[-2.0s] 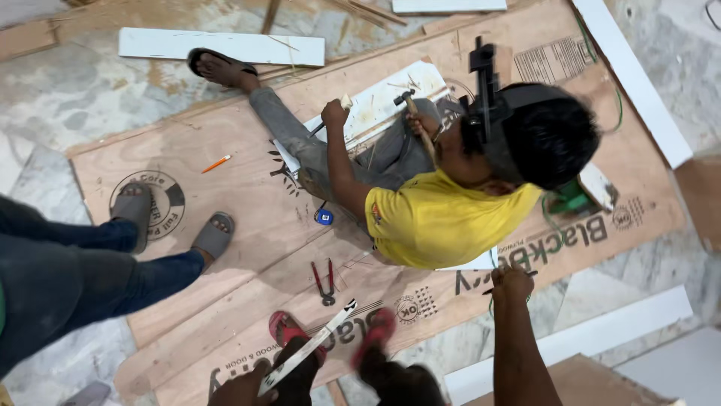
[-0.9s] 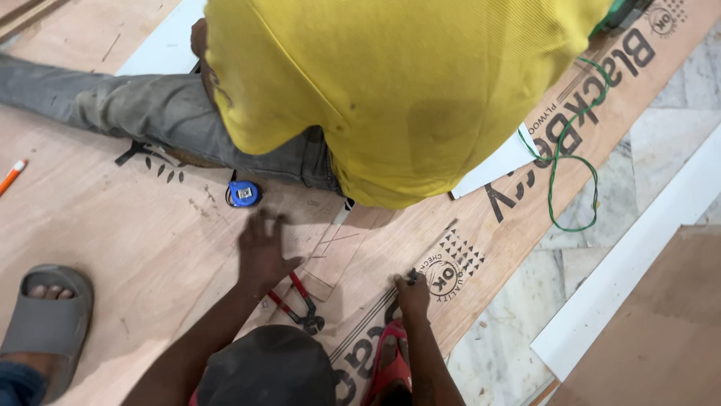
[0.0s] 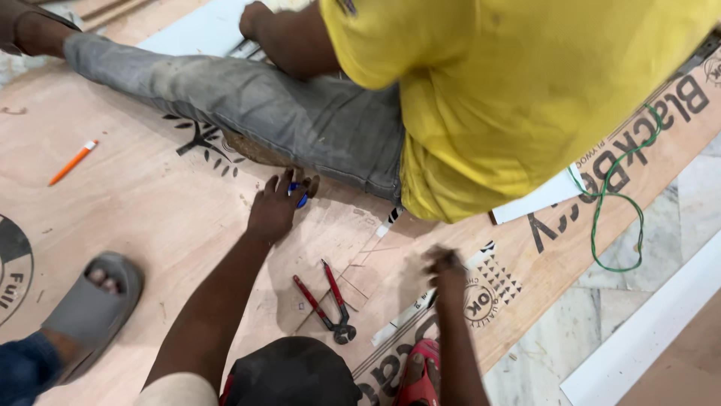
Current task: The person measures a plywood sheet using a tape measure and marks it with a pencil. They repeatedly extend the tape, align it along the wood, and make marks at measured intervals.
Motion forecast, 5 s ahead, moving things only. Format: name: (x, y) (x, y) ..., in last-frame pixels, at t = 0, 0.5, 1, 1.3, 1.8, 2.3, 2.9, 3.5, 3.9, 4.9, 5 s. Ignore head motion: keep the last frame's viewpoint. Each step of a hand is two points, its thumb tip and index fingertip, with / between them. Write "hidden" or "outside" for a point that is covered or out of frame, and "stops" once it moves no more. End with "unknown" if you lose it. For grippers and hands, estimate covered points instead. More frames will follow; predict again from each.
blue and white tape measure: (299, 194) (248, 245) (241, 288) (236, 292) (237, 293) (238, 300) (258, 265) (281, 240) (282, 237) (297, 222) (298, 224)
black pencil: hidden hidden (392, 272) (391, 273) (383, 278) (405, 261) (423, 259) (365, 273) (363, 283) (394, 272) (395, 273)
left hand: (289, 206)/(305, 183) (262, 260)/(244, 235) (272, 290)/(252, 270) (270, 288)/(253, 280) (270, 286)/(253, 281) (269, 286)/(255, 275) (281, 271)/(271, 250) (302, 246)/(295, 216) (303, 240)/(294, 215) (319, 230)/(311, 192) (320, 233)/(312, 193)
right hand: (435, 257)/(434, 246) (345, 320)/(347, 313) (381, 267)/(394, 270) (381, 269)/(393, 271) (357, 279)/(391, 273) (413, 235)/(409, 235) (421, 237)/(420, 228) (354, 273)/(355, 259) (350, 275)/(356, 259) (378, 266)/(390, 278) (378, 268)/(390, 279)

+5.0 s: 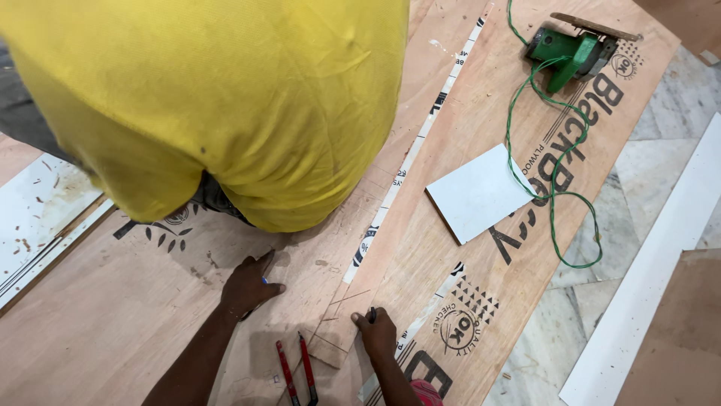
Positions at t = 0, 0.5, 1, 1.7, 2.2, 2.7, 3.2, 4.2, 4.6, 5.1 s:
blue and white tape measure: (264, 282) (270, 283) (270, 285) (274, 282) (280, 298) (256, 302) (234, 320) (181, 390) (124, 331) (323, 278)
red-handled pincers: (300, 374) (300, 374) (300, 374) (300, 374) (300, 374) (300, 374) (300, 374) (295, 393) (425, 315) (446, 302)
black pencil: (372, 316) (379, 318) (377, 320) (395, 310) (356, 297) (348, 312) (329, 326) hidden hidden (362, 305)
long plywood strip: (381, 169) (381, 169) (381, 169) (383, 152) (380, 161) (379, 165) (358, 164) (364, 104) stops
left hand: (285, 291)/(271, 249) (288, 292)/(279, 255) (289, 291)/(277, 257) (294, 285)/(282, 263) (297, 300)/(277, 280) (278, 303)/(266, 279) (258, 319)/(241, 295) (213, 373)/(200, 360) (156, 313)/(145, 321) (346, 275)/(329, 267)
right hand: (353, 314)/(368, 323) (359, 317)/(374, 326) (359, 321)/(372, 331) (386, 305)/(391, 309) (346, 302)/(344, 301) (337, 311)/(332, 291) (317, 325)/(314, 306) outside/(312, 386) (406, 314)/(427, 324) (354, 307)/(356, 300)

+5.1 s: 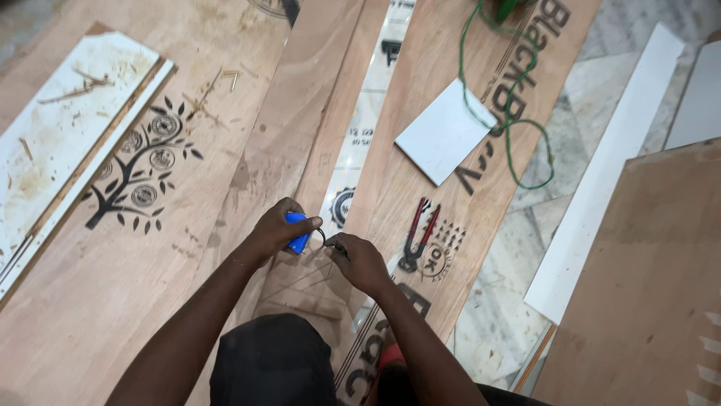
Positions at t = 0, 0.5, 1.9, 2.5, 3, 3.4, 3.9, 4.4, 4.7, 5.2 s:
blue and white tape measure: (297, 230) (311, 193) outside (358, 2) outside outside outside (409, 4) outside outside
black pencil: (339, 249) (451, 161) (428, 158) (430, 158) (427, 157) (428, 155) (415, 80) outside outside hidden
left hand: (318, 223)/(302, 220) (327, 172)/(315, 182) (368, 4)/outside (364, 13)/outside (368, 5)/outside (364, 11)/outside outside outside/(399, 18) outside outside
right hand: (331, 252)/(333, 246) (448, 175)/(457, 164) (426, 158)/(435, 149) (423, 156)/(433, 149) (426, 157)/(437, 149) (428, 161)/(439, 151) (411, 73)/(419, 65) (400, 6)/outside outside outside

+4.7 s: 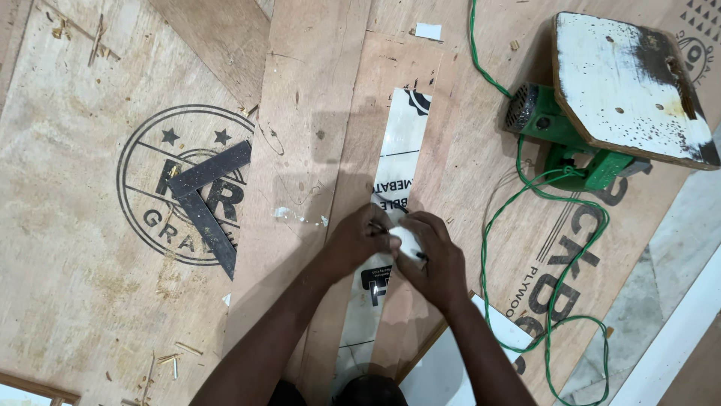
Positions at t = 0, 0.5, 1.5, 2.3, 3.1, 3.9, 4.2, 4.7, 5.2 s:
blue and white tape measure: (407, 242) (465, 140) (472, 121) (478, 128) (480, 138) (477, 132) stops
black pencil: (397, 240) hidden hidden hidden (444, 116) (435, 122) (435, 120) (431, 124) (429, 130)
left hand: (397, 240)/(388, 231) (398, 107)/(388, 102) (417, 140)/(426, 120) (419, 139)/(426, 111) (421, 139)/(427, 115) (405, 108)/(399, 91) (402, 105)/(399, 89) (403, 111)/(402, 91) (410, 132)/(420, 105)
right hand: (394, 249)/(403, 219) (452, 141)/(469, 132) (464, 129)/(481, 118) (463, 129)/(486, 128) (440, 115)/(439, 101) (435, 116)/(435, 101) (436, 120)/(435, 102) (431, 114)/(435, 104) (432, 120)/(436, 111)

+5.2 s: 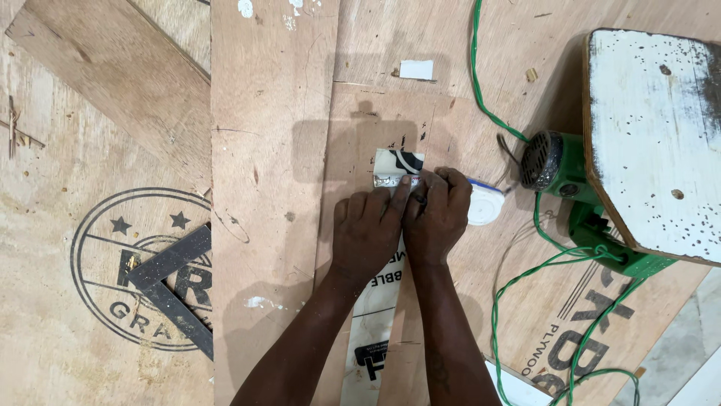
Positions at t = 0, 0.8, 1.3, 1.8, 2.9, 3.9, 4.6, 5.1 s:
blue and white tape measure: (483, 203) (484, 200) (483, 200) (472, 202) (475, 201) (484, 196) (466, 187) (459, 220)
black pencil: (420, 197) (421, 194) (426, 198) (517, 244) (435, 199) (454, 205) (454, 196) (485, 240)
left hand: (395, 206)/(405, 177) (399, 204)/(404, 170) (400, 202)/(403, 168) (398, 208)/(402, 169) (395, 202)/(402, 168) (396, 205)/(407, 172) (394, 207)/(401, 174) (407, 209)/(393, 195)
right hand: (424, 184)/(427, 175) (421, 180)/(422, 168) (427, 178)/(428, 165) (563, 252)/(502, 212) (429, 175)/(437, 163) (445, 185)/(450, 176) (439, 174)/(450, 169) (476, 191)/(481, 193)

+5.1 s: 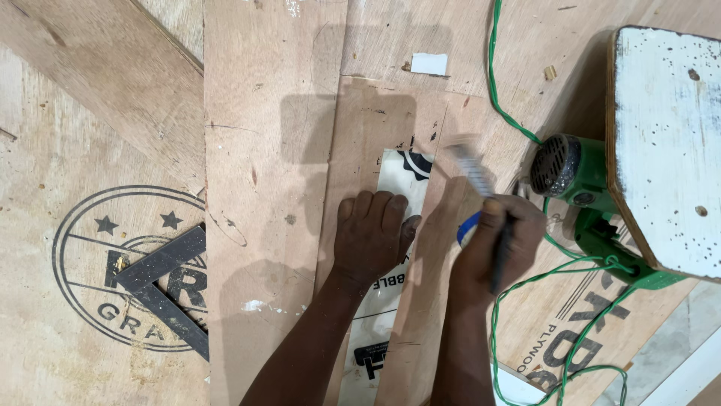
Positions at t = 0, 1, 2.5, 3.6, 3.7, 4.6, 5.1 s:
blue and white tape measure: (473, 231) (384, 237) (378, 165) (362, 166) (360, 168) stops
black pencil: (500, 254) (451, 245) (449, 228) (457, 229) (461, 231) (480, 231) (461, 231)
left hand: (416, 215)/(401, 200) (392, 211)/(402, 197) (387, 161)/(381, 174) (380, 172)/(383, 172) (380, 175)/(382, 178) stops
right hand: (493, 202)/(497, 204) (440, 224)/(460, 209) (455, 199)/(478, 183) (450, 200)/(460, 179) (453, 199)/(457, 185) (468, 200)/(462, 191) (437, 205)/(439, 203)

